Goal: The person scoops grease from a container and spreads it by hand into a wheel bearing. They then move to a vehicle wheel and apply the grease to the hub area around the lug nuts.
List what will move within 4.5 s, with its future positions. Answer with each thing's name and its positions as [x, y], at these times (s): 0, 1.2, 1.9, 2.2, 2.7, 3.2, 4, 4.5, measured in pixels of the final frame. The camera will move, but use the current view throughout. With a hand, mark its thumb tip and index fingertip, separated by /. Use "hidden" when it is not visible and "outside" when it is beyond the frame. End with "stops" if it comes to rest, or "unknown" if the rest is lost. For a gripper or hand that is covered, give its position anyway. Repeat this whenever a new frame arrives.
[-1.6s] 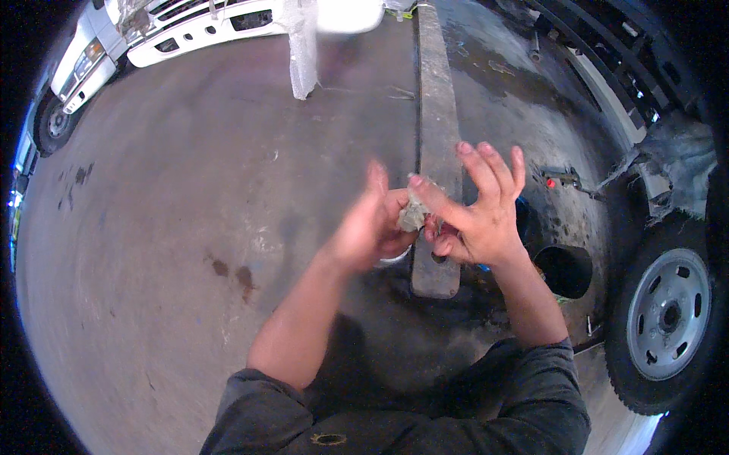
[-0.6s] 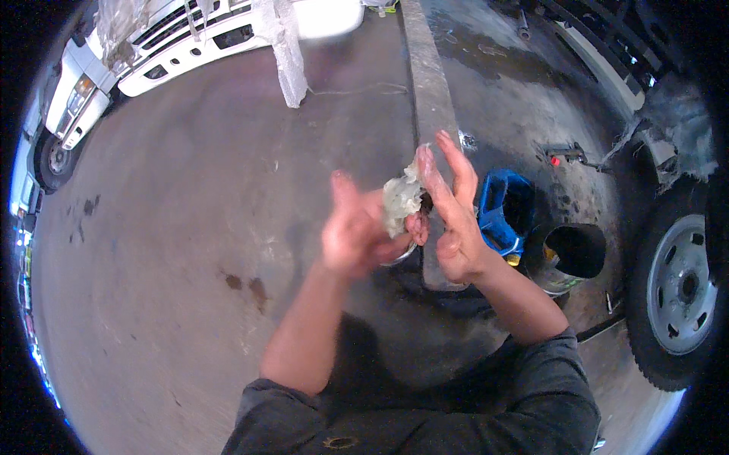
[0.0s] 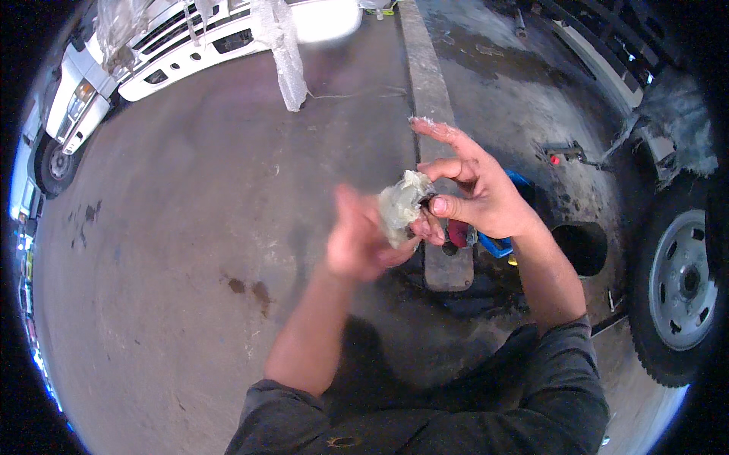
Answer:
grease-coated wheel bearing: [404, 207] [358, 175] [366, 175] [385, 179] [391, 198] [388, 208] [402, 232] [380, 192]
left hand: [316, 185]/[422, 227] [299, 163]/[383, 173] [306, 163]/[388, 176] [320, 168]/[406, 185] [320, 193]/[413, 207] [303, 219]/[414, 233] [296, 193]/[434, 251] [306, 172]/[413, 193]
right hand: [431, 208]/[427, 129] [359, 239]/[380, 224] [353, 228]/[358, 217] [467, 151]/[385, 158] [415, 228]/[394, 163] [436, 233]/[415, 152] [426, 230]/[382, 157] [446, 226]/[428, 147]

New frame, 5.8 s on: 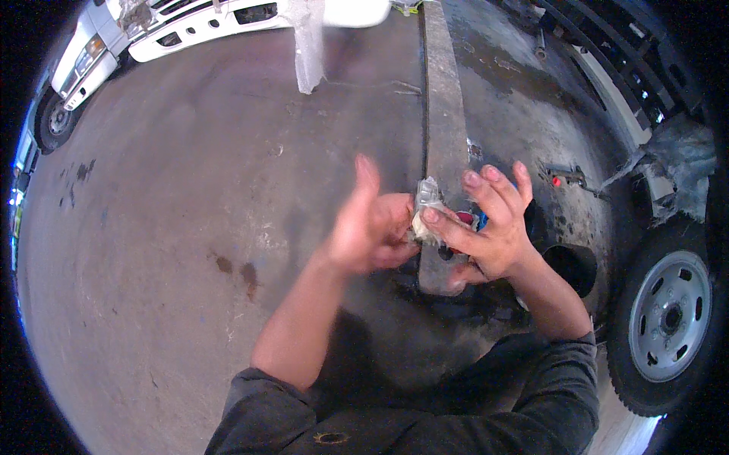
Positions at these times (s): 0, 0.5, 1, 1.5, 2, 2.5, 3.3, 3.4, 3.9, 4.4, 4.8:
grease-coated wheel bearing: [426, 210] [428, 216] [431, 214] [424, 214] [438, 243] [444, 259] [363, 161] [344, 156] [359, 168] [364, 169] [353, 167]
left hand: [353, 154]/[436, 223] [362, 154]/[437, 231] [356, 156]/[443, 229] [356, 155]/[436, 231] [404, 222]/[439, 265] [393, 228]/[459, 282] [295, 150]/[390, 156] [284, 145]/[374, 146] [290, 153]/[386, 172] [299, 164]/[390, 173] [301, 156]/[388, 169]
right hand: [441, 291]/[429, 210] [476, 264]/[448, 212] [439, 274]/[428, 215] [484, 293]/[455, 221] [478, 273]/[439, 205] [477, 255]/[477, 161] [440, 183]/[448, 160] [401, 228]/[408, 207] [365, 214]/[380, 220] [375, 178]/[371, 166] [432, 186]/[403, 191]

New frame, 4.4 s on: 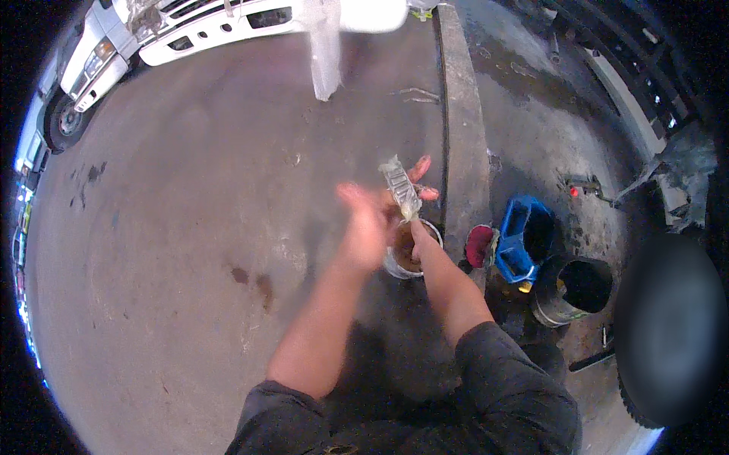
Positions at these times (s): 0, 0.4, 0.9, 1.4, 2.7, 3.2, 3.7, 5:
grease-coated wheel bearing: [401, 189] [389, 186] [433, 205] [444, 225] [468, 244] [506, 261] [487, 215] [417, 187]
left hand: [332, 183]/[426, 192] [333, 174]/[424, 188] [367, 189]/[457, 212] [366, 202]/[459, 233] [403, 198]/[468, 258] [471, 194]/[511, 277] [436, 170]/[491, 232] [343, 166]/[439, 191]
right hand: [403, 189]/[399, 175] [463, 202]/[432, 204] [440, 263]/[452, 187] [471, 267]/[453, 207] [515, 277]/[482, 207] [534, 254]/[514, 223] [567, 213]/[518, 198] [430, 255]/[445, 241]

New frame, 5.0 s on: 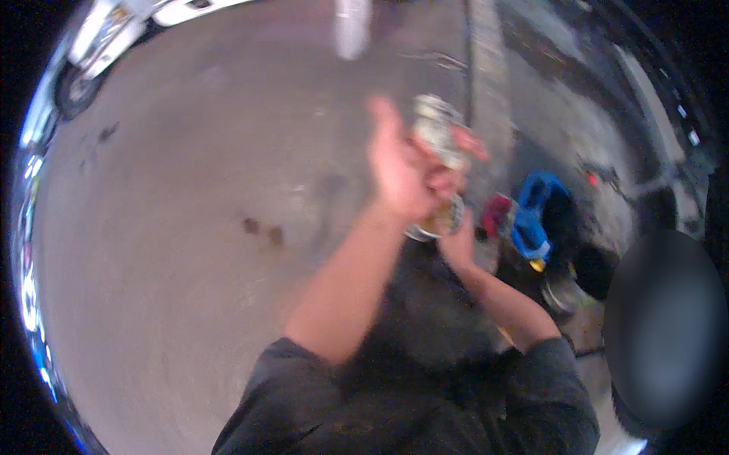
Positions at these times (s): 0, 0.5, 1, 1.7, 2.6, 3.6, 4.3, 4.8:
grease-coated wheel bearing: [437, 131] [502, 158] [458, 160] [454, 161] [459, 161] [454, 167] [485, 200] [531, 229]
white tub of amber grease: [435, 213] [435, 207] [419, 223] [426, 224] stops
left hand: [366, 104]/[459, 138] [441, 124]/[520, 178] [369, 132]/[482, 168] [356, 132]/[478, 166] [358, 127]/[482, 165] [358, 133]/[479, 170] [406, 168]/[507, 205] [509, 203]/[546, 221]
right hand: [440, 218]/[457, 207] [459, 185]/[453, 180] [484, 213]/[435, 216] [409, 286]/[407, 251] [446, 237]/[429, 250] [443, 249]/[421, 252] [416, 239]/[432, 210] [481, 280]/[485, 256]

